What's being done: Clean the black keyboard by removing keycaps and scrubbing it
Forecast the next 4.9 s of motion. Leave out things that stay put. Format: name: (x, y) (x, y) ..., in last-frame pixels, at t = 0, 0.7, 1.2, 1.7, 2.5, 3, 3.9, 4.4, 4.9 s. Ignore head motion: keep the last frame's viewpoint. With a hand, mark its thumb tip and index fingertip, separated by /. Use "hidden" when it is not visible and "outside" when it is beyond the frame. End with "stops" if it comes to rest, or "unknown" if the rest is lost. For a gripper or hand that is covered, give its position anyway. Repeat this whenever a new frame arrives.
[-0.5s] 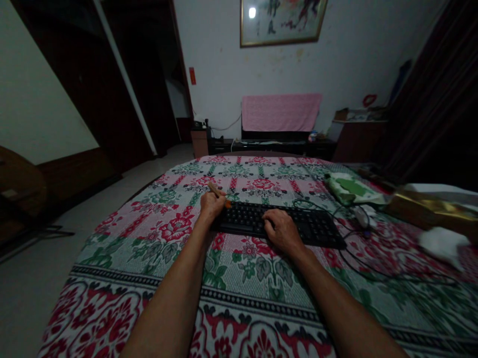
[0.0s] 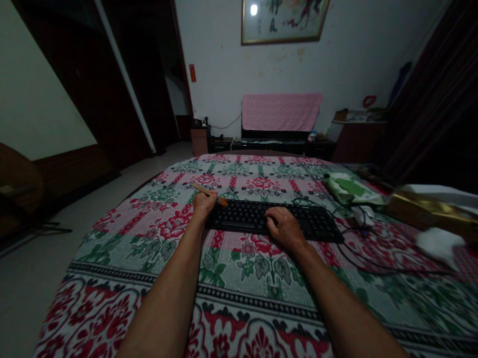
left hand: (215, 194)/(215, 193) (224, 194)/(224, 191) (208, 194)/(210, 191) (212, 197)/(211, 197) (218, 201)/(218, 200) (210, 196)/(210, 195) (207, 199)/(210, 195) stops
right hand: (269, 219)/(264, 218) (270, 218)/(264, 217) (269, 219)/(263, 217) (268, 221)/(263, 218) (268, 219)/(264, 217) (265, 212)/(261, 210) (252, 219)/(254, 208) stops

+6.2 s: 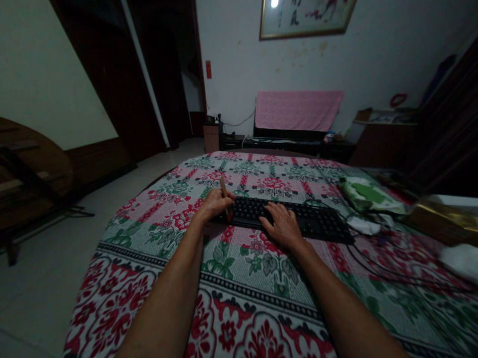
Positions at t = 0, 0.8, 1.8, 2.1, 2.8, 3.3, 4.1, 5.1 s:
small wooden-handled brush: (226, 197) (212, 192) (211, 188) (225, 193) (239, 192) (231, 184) (238, 188) (251, 193)
left hand: (231, 201)/(234, 198) (218, 192)/(219, 188) (212, 192)/(215, 189) (232, 193)/(232, 190) (243, 196)/(245, 194) (234, 183)/(235, 186) (243, 190)/(244, 192) (252, 190)/(253, 197)

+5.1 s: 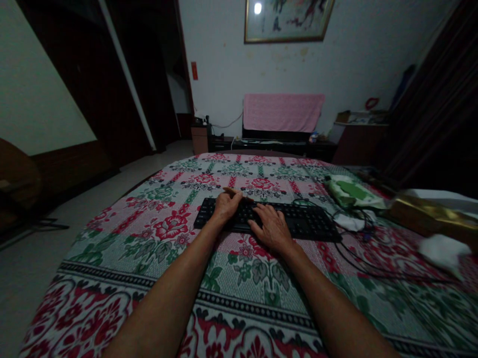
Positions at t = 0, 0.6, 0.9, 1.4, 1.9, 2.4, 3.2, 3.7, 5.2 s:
small wooden-handled brush: (238, 195) (228, 192) (228, 194) (225, 190) (228, 192) (231, 192) (230, 191) (206, 188) (205, 190)
left hand: (239, 192)/(241, 199) (232, 190)/(233, 199) (234, 191)/(236, 192) (229, 188)/(230, 196) (233, 193)/(234, 194) (236, 195)/(239, 197) (234, 194)/(235, 192) (209, 191)/(209, 187) (209, 193)/(208, 189)
right hand: (251, 221)/(253, 210) (251, 221)/(253, 210) (251, 221)/(253, 210) (256, 216)/(256, 211) (262, 215)/(260, 212) (263, 216)/(261, 212) (263, 216)/(262, 212) (261, 217)/(260, 217) (263, 221)/(259, 218)

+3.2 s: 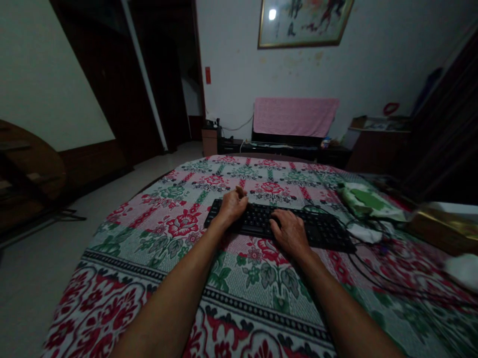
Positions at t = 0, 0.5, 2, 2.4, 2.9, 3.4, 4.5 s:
small wooden-handled brush: (240, 194) (217, 189) (216, 191) (212, 192) (218, 194) stops
left hand: (244, 196)/(245, 195) (220, 192)/(219, 188) (220, 194)/(219, 191) (217, 196)/(216, 194) (223, 197)/(222, 193) (225, 197)/(226, 199) (222, 196)/(220, 197)

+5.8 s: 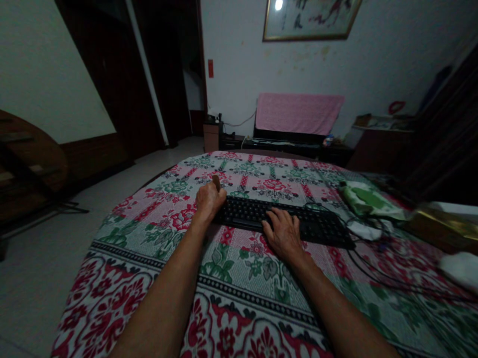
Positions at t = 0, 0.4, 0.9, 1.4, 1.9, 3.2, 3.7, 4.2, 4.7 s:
small wooden-handled brush: (218, 186) (232, 190) (229, 189) (218, 185) (217, 188) (225, 190) (232, 194) (243, 195) (223, 188)
left hand: (222, 190)/(218, 191) (236, 195)/(233, 197) (231, 194)/(231, 193) (221, 190)/(220, 190) (219, 193)/(216, 193) (226, 197)/(222, 196) (233, 202)/(229, 201) (244, 204)/(242, 204) (226, 196)/(223, 195)
right hand: (265, 222)/(266, 213) (265, 222)/(266, 213) (265, 222)/(266, 213) (265, 221)/(267, 213) (272, 220)/(272, 214) (278, 221)/(273, 215) (286, 223)/(280, 215) stops

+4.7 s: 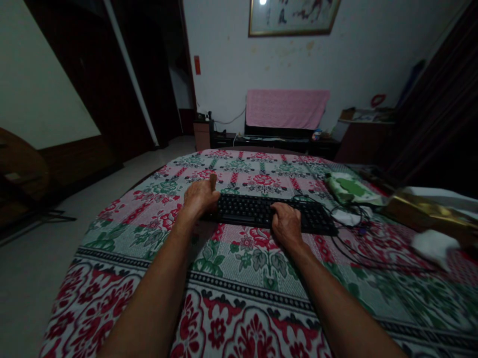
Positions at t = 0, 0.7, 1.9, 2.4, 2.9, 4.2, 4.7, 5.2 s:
small wooden-handled brush: (212, 185) (232, 191) (230, 180) (240, 183) (210, 176) (215, 175) stops
left hand: (215, 193)/(212, 192) (234, 191)/(234, 193) (233, 185)/(230, 189) (243, 186)/(240, 190) (213, 178)/(210, 179) (215, 182)/(214, 180) (217, 183)/(216, 182) (217, 185)/(217, 184)

